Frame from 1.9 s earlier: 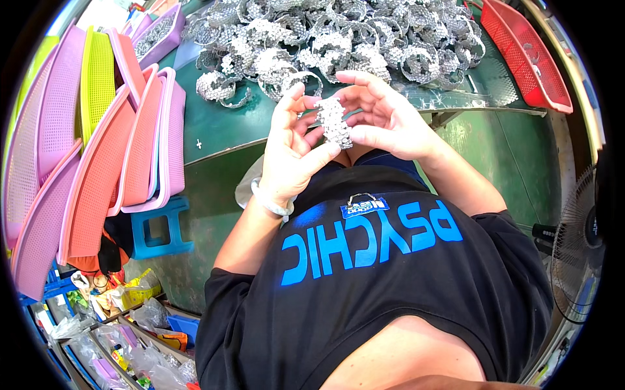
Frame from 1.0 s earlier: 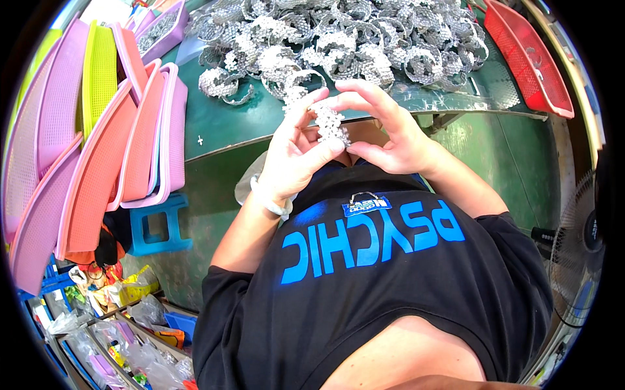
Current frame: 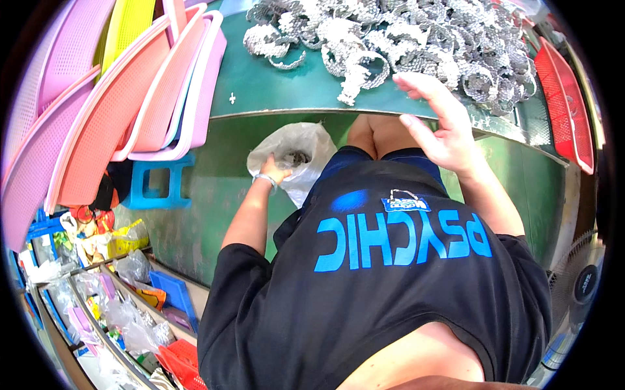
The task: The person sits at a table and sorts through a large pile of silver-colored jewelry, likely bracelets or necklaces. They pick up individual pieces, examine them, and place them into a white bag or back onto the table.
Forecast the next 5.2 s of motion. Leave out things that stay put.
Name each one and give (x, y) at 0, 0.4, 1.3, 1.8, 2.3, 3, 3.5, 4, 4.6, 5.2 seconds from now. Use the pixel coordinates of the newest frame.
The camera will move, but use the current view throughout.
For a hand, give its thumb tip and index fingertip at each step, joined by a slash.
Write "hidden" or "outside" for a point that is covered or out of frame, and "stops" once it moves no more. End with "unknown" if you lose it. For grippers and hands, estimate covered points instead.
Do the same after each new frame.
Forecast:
white bag: (295, 156) (295, 156) (290, 157) (254, 142) (273, 157) (273, 159) (263, 154) (267, 153) (272, 157) (272, 157)
left hand: (289, 173)/(268, 153) (284, 175)/(274, 163) (307, 186)/(302, 182) (241, 144)/(240, 140) (300, 203)/(299, 199) (274, 183)/(269, 183) (279, 183)/(270, 175) (309, 172)/(306, 168) (302, 167)/(295, 161) (357, 103)/(341, 75)
right hand: (409, 118)/(402, 78) (404, 126)/(392, 102) (433, 158)/(422, 137) (425, 151)/(414, 130) (418, 155)/(408, 136) (405, 162)/(392, 144) (400, 159)/(387, 140) (406, 159)/(395, 141) (397, 140)/(388, 121) (382, 73)/(372, 42)

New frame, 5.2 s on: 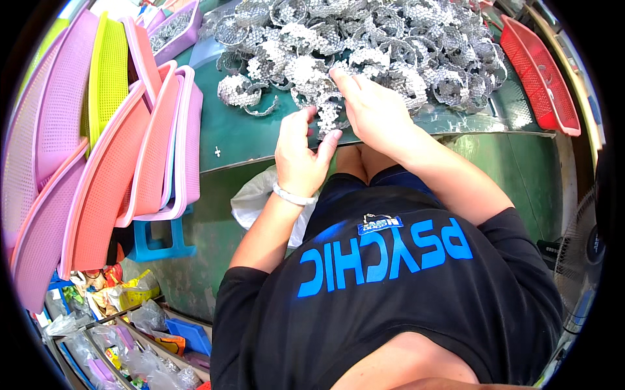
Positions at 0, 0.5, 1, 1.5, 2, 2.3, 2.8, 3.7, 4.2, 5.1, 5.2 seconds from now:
silver honeycomb cuff bracelet: (330, 113) (326, 114) (325, 114) (333, 110) (340, 107) (344, 106) (362, 108) (379, 129) (374, 128) stops
left hand: (334, 137)/(313, 113) (319, 132)/(307, 117) (316, 134)/(305, 119) (315, 130)/(310, 113) (317, 132)/(305, 106) (334, 143)/(310, 110) (352, 135)/(345, 105) (386, 161)/(366, 121) (381, 151)/(348, 104) (385, 160)/(342, 99) (385, 162)/(342, 100)
right hand: (353, 102)/(337, 73) (347, 102)/(334, 79) (342, 100)/(339, 91) (359, 90)/(354, 82) (370, 90)/(365, 81) (368, 99)/(366, 87) (386, 120)/(385, 97) (398, 117)/(395, 106) (393, 127)/(388, 103) (389, 144)/(383, 92) (388, 147)/(383, 92)

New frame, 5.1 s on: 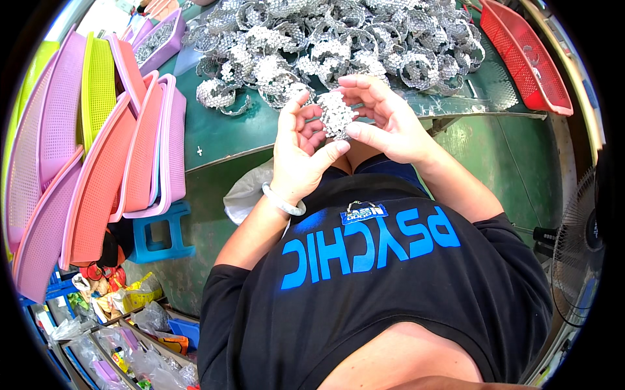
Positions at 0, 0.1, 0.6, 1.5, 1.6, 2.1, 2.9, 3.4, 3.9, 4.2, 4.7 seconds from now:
silver honeycomb cuff bracelet: (335, 116) (334, 116) (333, 118) (327, 118) (327, 117) (334, 121) (332, 121) (324, 120) (315, 118) stops
left hand: (347, 147)/(304, 93) (348, 149)/(304, 93) (347, 151)/(305, 89) (346, 143)/(299, 81) (347, 147)/(297, 81) (350, 153)/(303, 84) (346, 149)/(299, 85) (317, 138)/(309, 88) (282, 124)/(307, 96) (274, 122)/(305, 96) (282, 122)/(311, 98)
right hand: (349, 131)/(340, 81) (348, 134)/(340, 81) (351, 140)/(344, 78) (355, 150)/(348, 77) (354, 147)/(348, 76) (350, 141)/(345, 74) (344, 150)/(351, 69) (343, 148)/(351, 68) (343, 146)/(350, 65) stops

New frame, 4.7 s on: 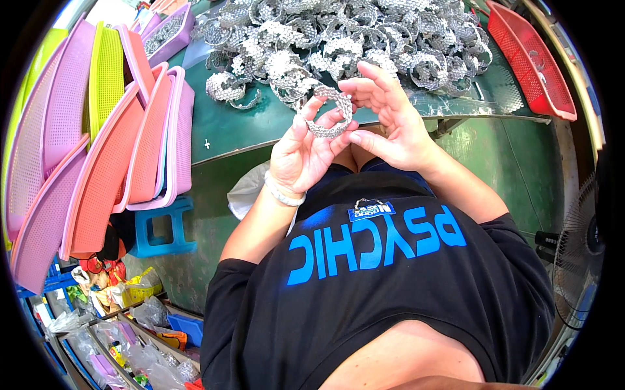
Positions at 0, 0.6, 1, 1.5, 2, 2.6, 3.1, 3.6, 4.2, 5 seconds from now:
silver honeycomb cuff bracelet: (326, 112) (331, 114) (387, 79) (534, 52) (537, 56) stops
silver honeycomb cuff bracelet: hidden hidden hidden hidden (400, 0) (400, 0) outside outside outside outside
left hand: (294, 116)/(324, 93) (307, 124)/(326, 97) (346, 111)/(354, 85) (343, 127)/(351, 106) (342, 124)/(349, 105) (344, 117)/(351, 98) (333, 120)/(339, 101) unknown
right hand: (353, 137)/(361, 64) (352, 139)/(355, 71) (401, 101)/(409, 53) (531, 39)/(541, 31) (426, 15)/outside outside outside outside outside outside

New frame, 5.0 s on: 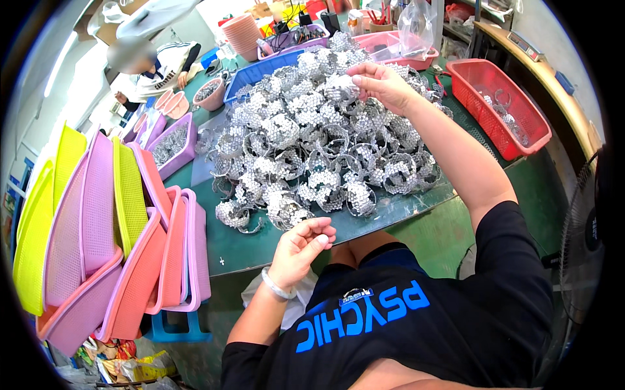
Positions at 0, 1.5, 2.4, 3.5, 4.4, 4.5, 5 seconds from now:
silver honeycomb cuff bracelet: (340, 90) (322, 189) (322, 190) (323, 193) stops
left hand: (323, 237)/(329, 221) (331, 222)/(285, 161) (330, 230)/(291, 166) (334, 221)/(307, 173) (315, 219)/(309, 171) (302, 217)/(310, 173) (329, 217)/(279, 164)
right hand: (355, 78)/(347, 72) (333, 218)/(326, 140) (336, 221)/(332, 142) (339, 222)/(332, 143) (336, 223)/(336, 150) (333, 225)/(338, 147) (338, 221)/(332, 154)

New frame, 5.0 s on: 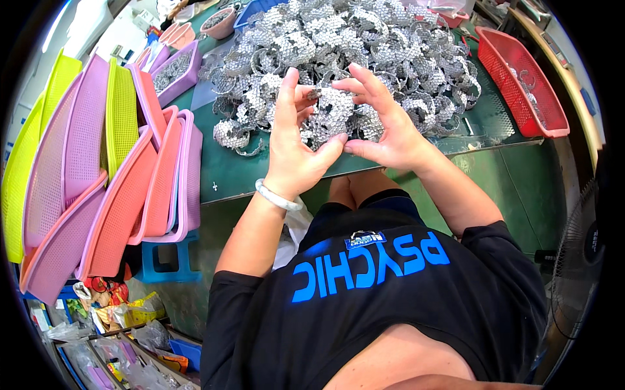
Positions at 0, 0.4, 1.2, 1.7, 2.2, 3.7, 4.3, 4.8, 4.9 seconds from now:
silver honeycomb cuff bracelet: (330, 113) (330, 115) (335, 119) (321, 127) (240, 200) (278, 240) hidden hidden hidden
left hand: (339, 139)/(290, 73) (338, 138)/(292, 75) (342, 148)/(282, 88) (325, 150)/(282, 119) (214, 215)/(233, 183) (267, 234)/(270, 236) (295, 200)/(295, 188) (309, 163)/(275, 134) (309, 161)/(276, 132)
right hand: (349, 145)/(352, 67) (354, 141)/(360, 64) (355, 145)/(362, 69) (351, 157)/(350, 89) (364, 128)/(355, 84) (355, 134)/(340, 103) (292, 114)/(260, 113) (294, 104)/(266, 94) (294, 105)/(274, 99)

